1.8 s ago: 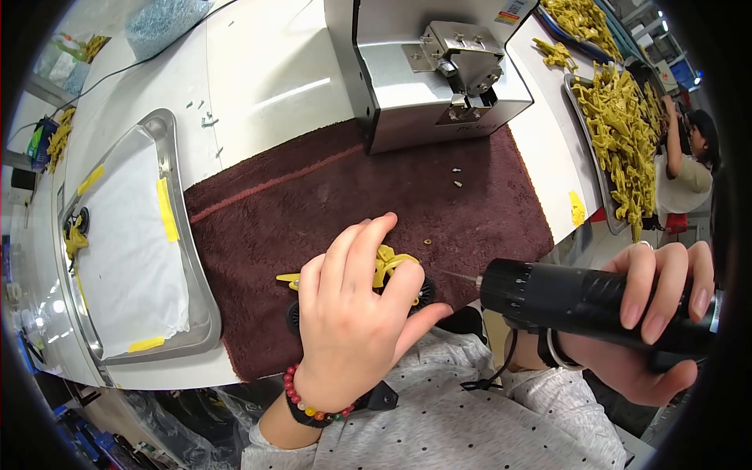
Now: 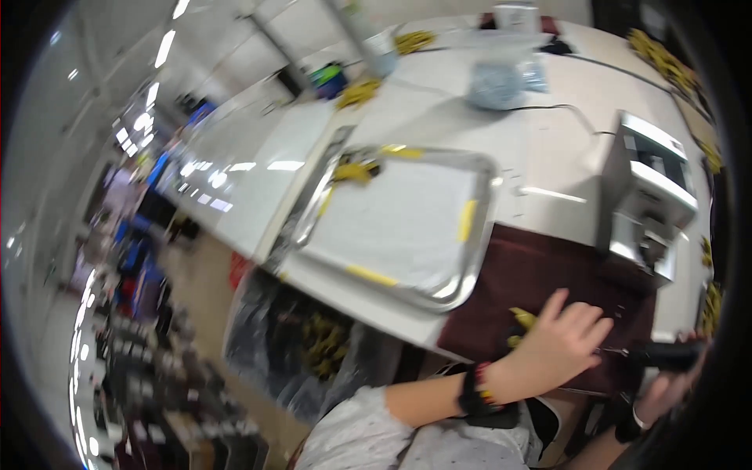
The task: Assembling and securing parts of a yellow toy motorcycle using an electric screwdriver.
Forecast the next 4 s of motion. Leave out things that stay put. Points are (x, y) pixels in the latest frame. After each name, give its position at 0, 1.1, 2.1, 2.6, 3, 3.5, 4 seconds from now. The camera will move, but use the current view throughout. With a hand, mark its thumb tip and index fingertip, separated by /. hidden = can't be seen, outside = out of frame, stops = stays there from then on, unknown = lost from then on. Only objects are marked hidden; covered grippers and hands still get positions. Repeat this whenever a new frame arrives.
yellow toy motorcycle: (526, 324) (545, 336) (519, 365) (537, 366) (535, 379) (541, 386) (547, 382)
left hand: (587, 361)/(599, 326) (533, 369)/(548, 340) (517, 372)/(521, 335) (533, 382)/(530, 332) (527, 401)/(530, 347) (534, 409)/(544, 357) (537, 401)/(549, 356)

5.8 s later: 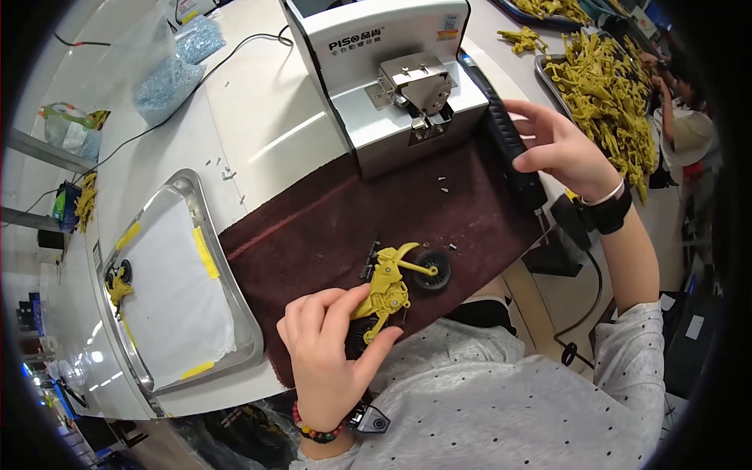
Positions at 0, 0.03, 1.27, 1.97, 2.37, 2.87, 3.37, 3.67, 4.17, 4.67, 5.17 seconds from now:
yellow toy motorcycle: (388, 288) (391, 290) (415, 275) (415, 273) (416, 271) (415, 272) (402, 273) (415, 273) (418, 273) (414, 269) (415, 267)
black electric screwdriver: (508, 141) (510, 137) (478, 219) (475, 225) (512, 283) (534, 294) (519, 290) (505, 290) (488, 323) (567, 306) (553, 295)
left hand: (392, 331)/(358, 290) (392, 330)/(363, 291) (413, 310)/(393, 270) (415, 306)/(392, 270) (414, 306)/(393, 270) (418, 307)/(399, 271) (395, 290)/(368, 265) (415, 308)/(393, 277) (418, 307)/(397, 279) (420, 304)/(417, 289) (419, 304)/(404, 287)
right hand: (516, 166)/(496, 102) (526, 164)/(498, 104) (636, 262)/(559, 51) (612, 268)/(505, 33) (641, 380)/(668, 140) (657, 369)/(677, 155) (642, 364)/(663, 156) (619, 373)/(643, 155) (543, 455)/(615, 300) (667, 376)/(709, 222) (662, 364)/(686, 206)

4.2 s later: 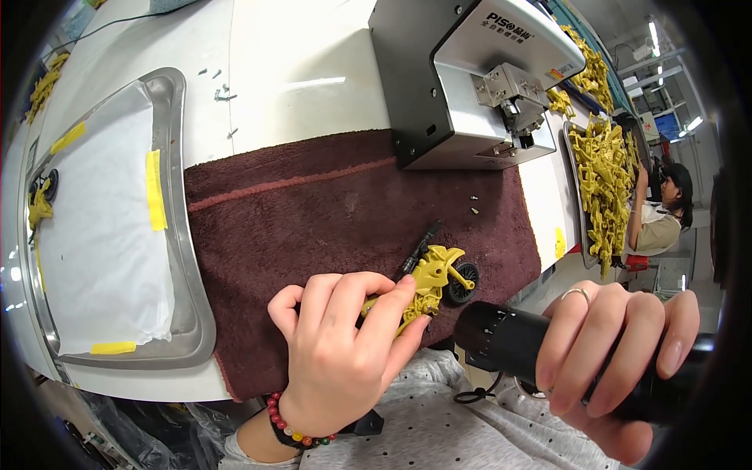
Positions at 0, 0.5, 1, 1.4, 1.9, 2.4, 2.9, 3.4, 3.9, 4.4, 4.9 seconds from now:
yellow toy motorcycle: (425, 288) (421, 283) (428, 281) (421, 282) (423, 283) (427, 280) (414, 294) (413, 295) (412, 290) stops
black electric screwdriver: (582, 358) (604, 346) (601, 337) (582, 335) (579, 363) (602, 354) (572, 377) (539, 393) (522, 414) (525, 423) (470, 444)
left hand: (410, 324)/(403, 290) (416, 322)/(423, 306) (417, 322)/(414, 301) (406, 321)/(411, 295) (413, 321)/(424, 299) (424, 317)/(428, 303) (369, 360)/(356, 307) (372, 351)/(361, 308) (377, 349)/(367, 305) (384, 346)/(373, 303) (379, 337)/(366, 303)
right hand: (610, 454)/(666, 341) (668, 395)/(703, 305) (670, 385)/(694, 291) (656, 393)/(681, 282) (620, 457)/(674, 327) unknown

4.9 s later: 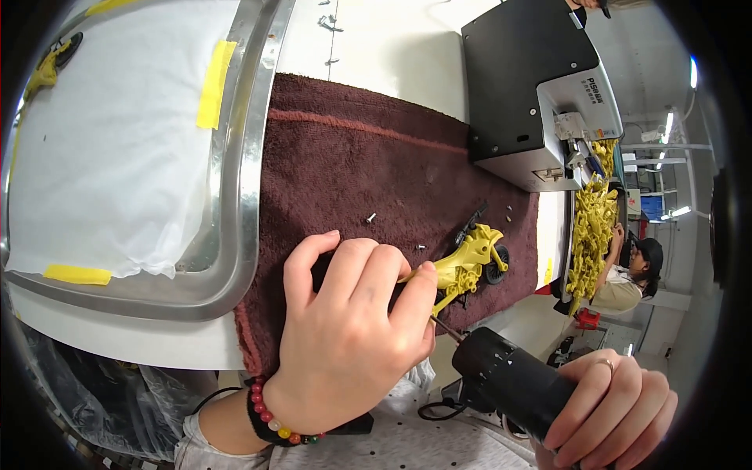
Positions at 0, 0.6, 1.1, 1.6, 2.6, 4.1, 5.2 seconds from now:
black electric screwdriver: (552, 402) (588, 396) (596, 348) (600, 316) (636, 355) (620, 298) (615, 332)
left hand: (414, 319)/(419, 279) (420, 330)/(430, 319) (408, 302)/(408, 257) (460, 354)/(459, 339) (472, 304)/(493, 255) (414, 294)/(411, 267) (413, 285)/(418, 272)

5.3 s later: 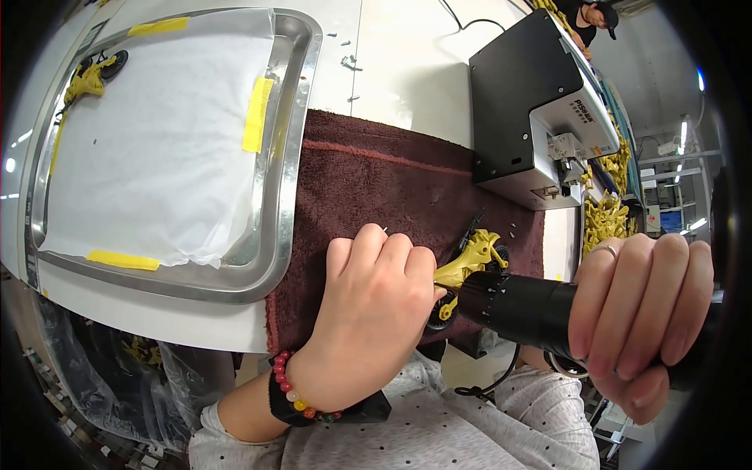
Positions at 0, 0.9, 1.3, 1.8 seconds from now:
yellow toy motorcycle: (461, 270) (473, 262) (469, 274) (472, 274)
black electric screwdriver: (582, 322) (607, 333) (618, 310) (563, 246)
left hand: (419, 290)/(420, 279) (463, 304)/(461, 283) (417, 255)/(423, 213) (439, 303)/(473, 241)
right hand: (624, 397)/(668, 335) (658, 393)/(691, 342) (672, 333)/(682, 300) (598, 229)/(591, 218)

